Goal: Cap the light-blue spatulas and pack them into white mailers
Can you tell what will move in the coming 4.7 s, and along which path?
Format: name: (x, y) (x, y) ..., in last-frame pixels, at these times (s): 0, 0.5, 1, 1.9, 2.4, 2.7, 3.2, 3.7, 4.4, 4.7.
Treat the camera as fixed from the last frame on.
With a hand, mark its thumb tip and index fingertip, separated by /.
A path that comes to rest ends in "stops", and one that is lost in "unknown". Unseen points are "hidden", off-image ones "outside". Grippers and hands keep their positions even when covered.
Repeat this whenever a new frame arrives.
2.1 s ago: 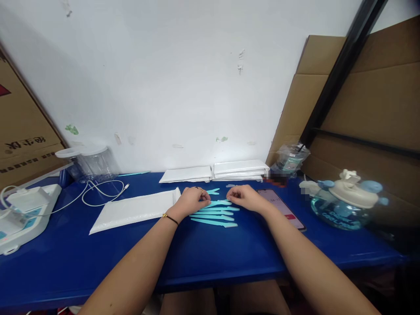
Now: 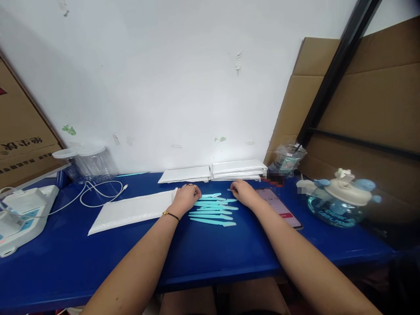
bunch of light-blue spatulas: (213, 211) (213, 211) (213, 211) (213, 211) (213, 211) (213, 211) (213, 211) (213, 211) (215, 218) (222, 232)
light-blue spatula: (202, 195) (204, 184) (205, 185) (207, 187) (207, 187) (208, 187) (209, 187) (210, 192) hidden hidden
clear plastic cap: hidden hidden hidden hidden (215, 217) (232, 187) (228, 184) (221, 190) hidden hidden
left hand: (200, 195)/(199, 197) (202, 186)/(201, 190) (201, 186)/(201, 191) (202, 187)/(202, 192) (202, 188)/(203, 192) (203, 188)/(204, 192) (204, 188)/(205, 192) (207, 192)/(208, 194) (213, 221)/(213, 210) (216, 225)/(216, 218)
right hand: (234, 190)/(231, 191) (234, 186)/(232, 187) (221, 205)/(217, 205) (221, 213)/(216, 215) (221, 218)/(215, 219) (229, 187)/(227, 184) (230, 181)/(231, 184) (222, 189)/(225, 193) (220, 222)/(216, 209) (222, 223)/(221, 218)

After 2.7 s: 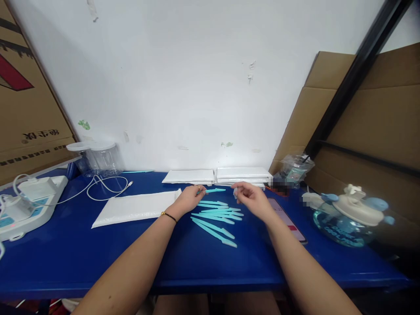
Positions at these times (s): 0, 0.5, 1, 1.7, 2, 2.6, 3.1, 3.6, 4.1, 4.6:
white bubble mailer: (135, 208) (135, 208) (135, 208) (135, 208) (135, 208) (135, 208) (135, 208) (135, 208) (138, 210) (199, 195)
bunch of light-blue spatulas: (217, 219) (217, 219) (217, 219) (218, 225) (225, 242) (231, 242) (229, 260) (245, 240) (272, 236) (288, 153)
clear plastic cap: (236, 193) (232, 190) (224, 196) hidden hidden hidden hidden hidden hidden hidden
left hand: (206, 191)/(207, 195) (208, 191)/(208, 195) (210, 196)/(211, 198) (214, 226)/(215, 215) (217, 230)/(218, 223) (223, 224)/(222, 215) (231, 216)/(231, 214) (241, 232)/(225, 189) (155, 228)/(165, 190) (212, 198)/(204, 174)
right hand: (233, 193)/(231, 190) (234, 187)/(235, 190) (226, 194)/(228, 198) (221, 228)/(218, 214) (223, 229)/(222, 223) (228, 226)/(226, 213) (212, 207)/(208, 201) (228, 201)/(224, 199) (244, 196)/(243, 196) (262, 123)/(248, 130)

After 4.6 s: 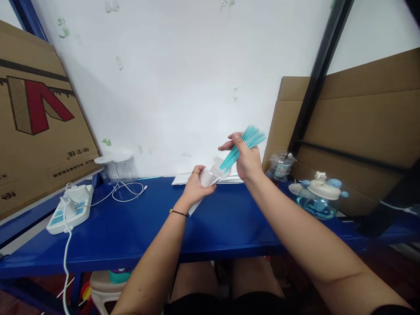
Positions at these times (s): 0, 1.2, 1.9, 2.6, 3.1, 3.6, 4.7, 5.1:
white bubble mailer: (205, 183) (220, 192) (232, 158) (233, 168) stops
white bubble mailer: (184, 179) (184, 179) (184, 179) (189, 171) (189, 174) (205, 179) (214, 174) (178, 176)
bunch of light-blue spatulas: hidden hidden hidden hidden hidden hidden (237, 190) (224, 197)
left hand: (214, 186)/(207, 170) (217, 184)/(220, 185) (206, 183)/(210, 186) (193, 179)/(194, 181) (181, 172)/(179, 172) (192, 173)/(186, 171) (206, 167)/(199, 162) (174, 167)/(167, 161)
right hand: (237, 134)/(232, 138) (226, 192)/(236, 160) (241, 156)/(242, 157) (204, 177)/(203, 177) (217, 186)/(212, 181) (228, 182)/(229, 181) (240, 181)/(238, 186) (240, 181)/(237, 189)

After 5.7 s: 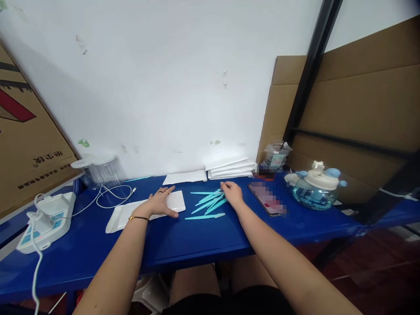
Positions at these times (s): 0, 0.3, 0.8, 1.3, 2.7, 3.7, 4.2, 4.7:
bunch of light-blue spatulas: (211, 202) (219, 201) (220, 199) (213, 201) stops
left hand: (178, 214)/(177, 186) (219, 219)/(213, 189) (221, 205)/(217, 187) (206, 189)/(206, 189) (207, 195)/(205, 196) (204, 193)/(204, 195) (210, 200)/(209, 200) (206, 195)/(205, 195)
right hand: (223, 182)/(222, 190) (229, 182)/(223, 184) (224, 193)/(224, 186) (221, 189)/(222, 190) (224, 192)/(224, 193) (222, 191)/(225, 191) (224, 196)/(224, 195) (226, 196)/(226, 195)

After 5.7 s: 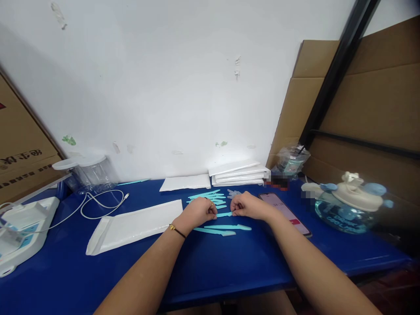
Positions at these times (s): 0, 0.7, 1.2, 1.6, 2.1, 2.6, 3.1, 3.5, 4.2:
light-blue spatula: (213, 231) (213, 231) (213, 231) (219, 220) (210, 194) (209, 192) (214, 197) (216, 198) (217, 233)
left hand: (216, 219)/(216, 217) (219, 224)/(218, 221) (211, 214)/(209, 208) (218, 222)/(214, 221) (213, 197)/(209, 200) (211, 195)/(212, 201) (215, 200)/(214, 212) (217, 202)/(219, 211) (209, 208)/(209, 204)
right hand: (234, 215)/(235, 215) (238, 221)/(237, 220) (238, 205)/(236, 204) (230, 227)/(229, 223) (237, 191)/(235, 188) (239, 186)/(237, 184) (237, 190)/(235, 187) (233, 195)/(232, 191) (240, 207)/(239, 207)

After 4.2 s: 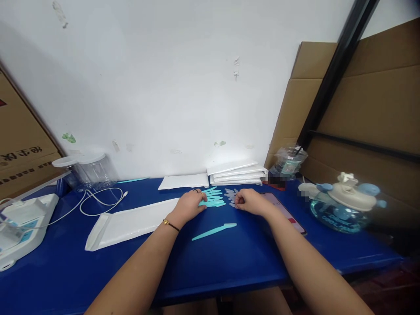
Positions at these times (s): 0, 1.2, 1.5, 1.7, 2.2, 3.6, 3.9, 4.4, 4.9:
light-blue spatula: (210, 204) (212, 216) (211, 219) stops
left hand: (206, 207)/(207, 203) (212, 214)/(210, 212) (205, 206)/(206, 204) (205, 204)/(204, 207) (205, 204)/(205, 207) (207, 207)/(208, 208) (206, 205)/(207, 202) stops
right hand: (237, 206)/(236, 205) (233, 207)/(232, 207) (240, 202)/(238, 201) (237, 203)/(235, 205) (228, 202)/(227, 205) (227, 204)/(224, 206) (234, 197)/(231, 198) (233, 200)/(231, 201) (230, 200)/(228, 202)

